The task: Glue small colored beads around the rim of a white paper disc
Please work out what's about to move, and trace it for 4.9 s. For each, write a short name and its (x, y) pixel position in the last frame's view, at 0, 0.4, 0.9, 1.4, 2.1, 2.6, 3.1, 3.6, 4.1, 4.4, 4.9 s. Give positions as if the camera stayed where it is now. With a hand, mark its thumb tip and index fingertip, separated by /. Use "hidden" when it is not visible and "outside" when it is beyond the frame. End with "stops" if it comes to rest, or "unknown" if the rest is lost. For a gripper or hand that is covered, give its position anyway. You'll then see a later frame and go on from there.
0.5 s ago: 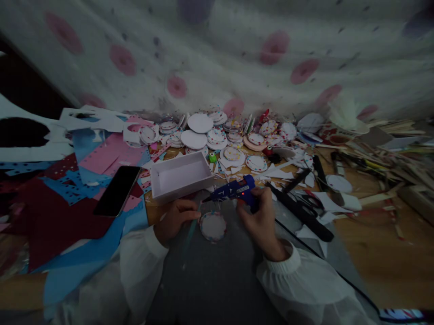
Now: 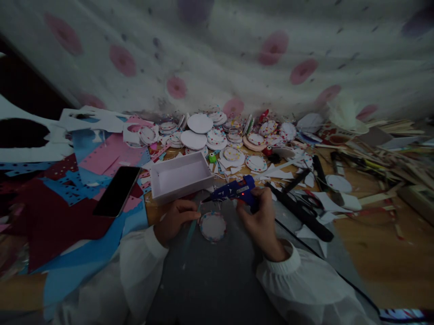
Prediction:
teal tweezers: (193, 227) (193, 226) (196, 225) (201, 226) (248, 194) (242, 198) (239, 200) (236, 202) (233, 201) (235, 201) (239, 199)
left hand: (201, 215)/(195, 224) (201, 215)/(193, 224) (201, 213)/(195, 223) (202, 205)/(198, 215) (204, 217)/(196, 226) (205, 220)/(207, 216) (208, 216)/(204, 216) stops
right hand: (240, 202)/(250, 196) (241, 203)/(250, 195) (238, 196)/(248, 190) (214, 221)/(200, 217) (241, 196)/(239, 192) (236, 199)/(235, 197) (234, 201)/(233, 200) (232, 202)/(230, 201) (231, 202)/(230, 202) (232, 201)/(231, 200) (234, 201)/(233, 199)

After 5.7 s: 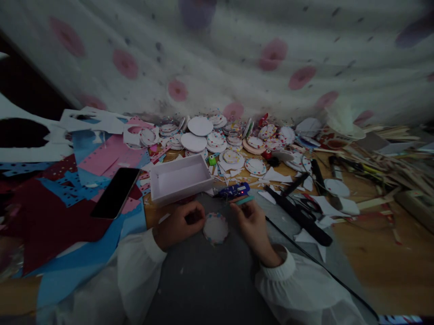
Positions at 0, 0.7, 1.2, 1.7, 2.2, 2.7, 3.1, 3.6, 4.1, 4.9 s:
teal tweezers: (236, 203) (253, 197) (252, 199) (215, 187) (216, 181) (221, 184) (221, 184) (213, 193) (210, 196) (208, 190)
shallow white bead box: (180, 179) (180, 179) (181, 180) (184, 187) stops
left hand: (205, 221)/(203, 220) (198, 211)/(201, 191) (195, 211)/(195, 193) (198, 215)/(200, 199) (198, 216)/(201, 202) (199, 216)/(201, 201) (198, 216)/(200, 201) (198, 215)/(200, 201) (199, 215)/(203, 196) (199, 214)/(203, 196)
right hand: (232, 203)/(232, 203) (251, 195)/(254, 192) (246, 195)/(253, 196) (215, 188)/(211, 193) (216, 180)/(213, 182) (220, 185)/(221, 186) (219, 184)/(222, 184) (221, 198)/(212, 202) (221, 201)/(210, 207) (215, 191)/(209, 196)

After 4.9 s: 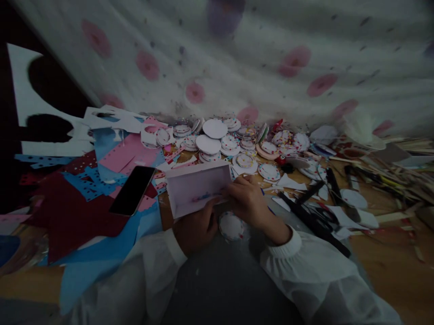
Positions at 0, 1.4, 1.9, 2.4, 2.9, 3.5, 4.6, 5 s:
blue hot glue gun: (257, 194) (257, 194) (257, 194) (257, 194) (257, 194) (257, 194) (268, 191) (260, 199)
teal tweezers: (225, 193) (253, 214) (250, 212) (248, 214) (249, 214) (220, 212) (205, 230) (206, 231)
shallow white bead box: (199, 189) (202, 180) stops
left hand: (214, 217)/(218, 199) (219, 212)/(220, 209) (219, 212)/(221, 211) (221, 214)/(223, 213) (221, 214)/(223, 213) (220, 214)/(219, 224) (213, 219)/(208, 228) (215, 221)/(209, 230)
right hand: (232, 195)/(226, 200) (248, 213)/(252, 219) (247, 212)/(251, 215) (245, 213)/(248, 216) (247, 213)/(252, 217) (230, 230)/(221, 234) (261, 204)/(269, 196) (257, 212)/(256, 198)

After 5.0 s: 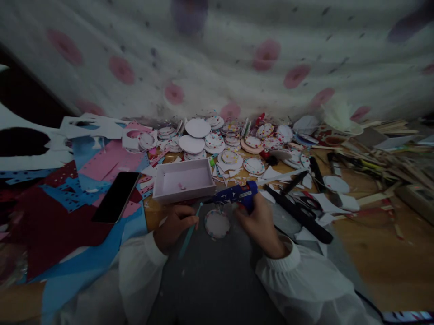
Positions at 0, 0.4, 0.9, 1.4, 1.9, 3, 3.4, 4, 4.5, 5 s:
blue hot glue gun: (240, 194) (240, 195) (238, 195) (239, 194) (239, 194) (245, 186) stops
teal tweezers: (190, 231) (191, 232) (191, 232) (192, 231) (191, 232) (191, 233) (197, 230) (208, 236) (246, 197) (235, 202)
left hand: (198, 220)/(193, 229) (199, 220)/(194, 231) (199, 221)/(194, 232) (199, 221)/(194, 231) (200, 221)/(194, 232) (200, 221)/(194, 232) (198, 219)/(202, 224) (207, 219)/(207, 234) (205, 217)/(204, 222) (202, 220)/(200, 231)
right hand: (239, 207)/(238, 193) (239, 208)/(238, 192) (239, 207)/(237, 190) (239, 207)/(238, 191) (240, 207)/(238, 191) (243, 199)/(249, 191) (229, 212)/(227, 200) (214, 236)/(202, 236) (238, 198)/(241, 195) (229, 206)/(231, 203)

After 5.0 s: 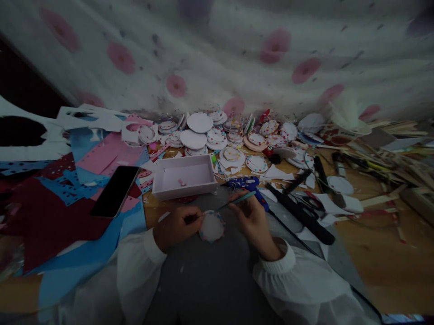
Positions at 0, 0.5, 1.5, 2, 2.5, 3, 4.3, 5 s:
teal tweezers: (237, 200) (235, 201) (237, 200) (253, 192) (253, 193) (255, 196) (245, 194) (235, 204)
left hand: (202, 217)/(200, 228) (203, 219)/(199, 228) (204, 220)/(200, 229) (204, 216)/(201, 225) (200, 212)/(196, 188) (200, 214)/(200, 202) (198, 213)/(198, 200) (202, 208)/(206, 204)
right hand: (230, 204)/(233, 201) (229, 204)/(230, 201) (229, 203)/(230, 200) (246, 192)/(250, 190) (244, 192)/(251, 190) (246, 193)/(252, 194) (236, 191)/(241, 193) (230, 202)/(234, 203)

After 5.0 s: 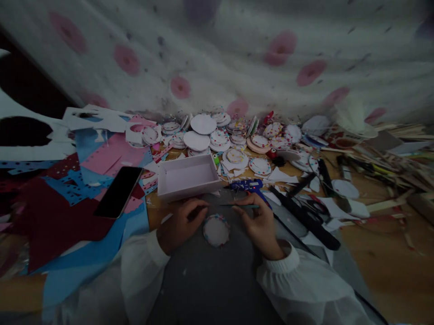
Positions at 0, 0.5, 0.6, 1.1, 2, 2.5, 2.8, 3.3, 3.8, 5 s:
teal tweezers: (239, 207) (236, 208) (236, 208) (236, 207) (237, 208) (244, 206) (244, 206) (236, 216) (210, 231) (199, 230)
right hand: (234, 205)/(238, 207) (230, 206)/(235, 207) (230, 206)/(235, 207) (229, 207)/(234, 208) (231, 207)/(236, 208) (238, 203)/(245, 206) (239, 202)/(245, 205) (235, 216)/(235, 224) (221, 241)/(208, 242) (243, 202)/(257, 194)

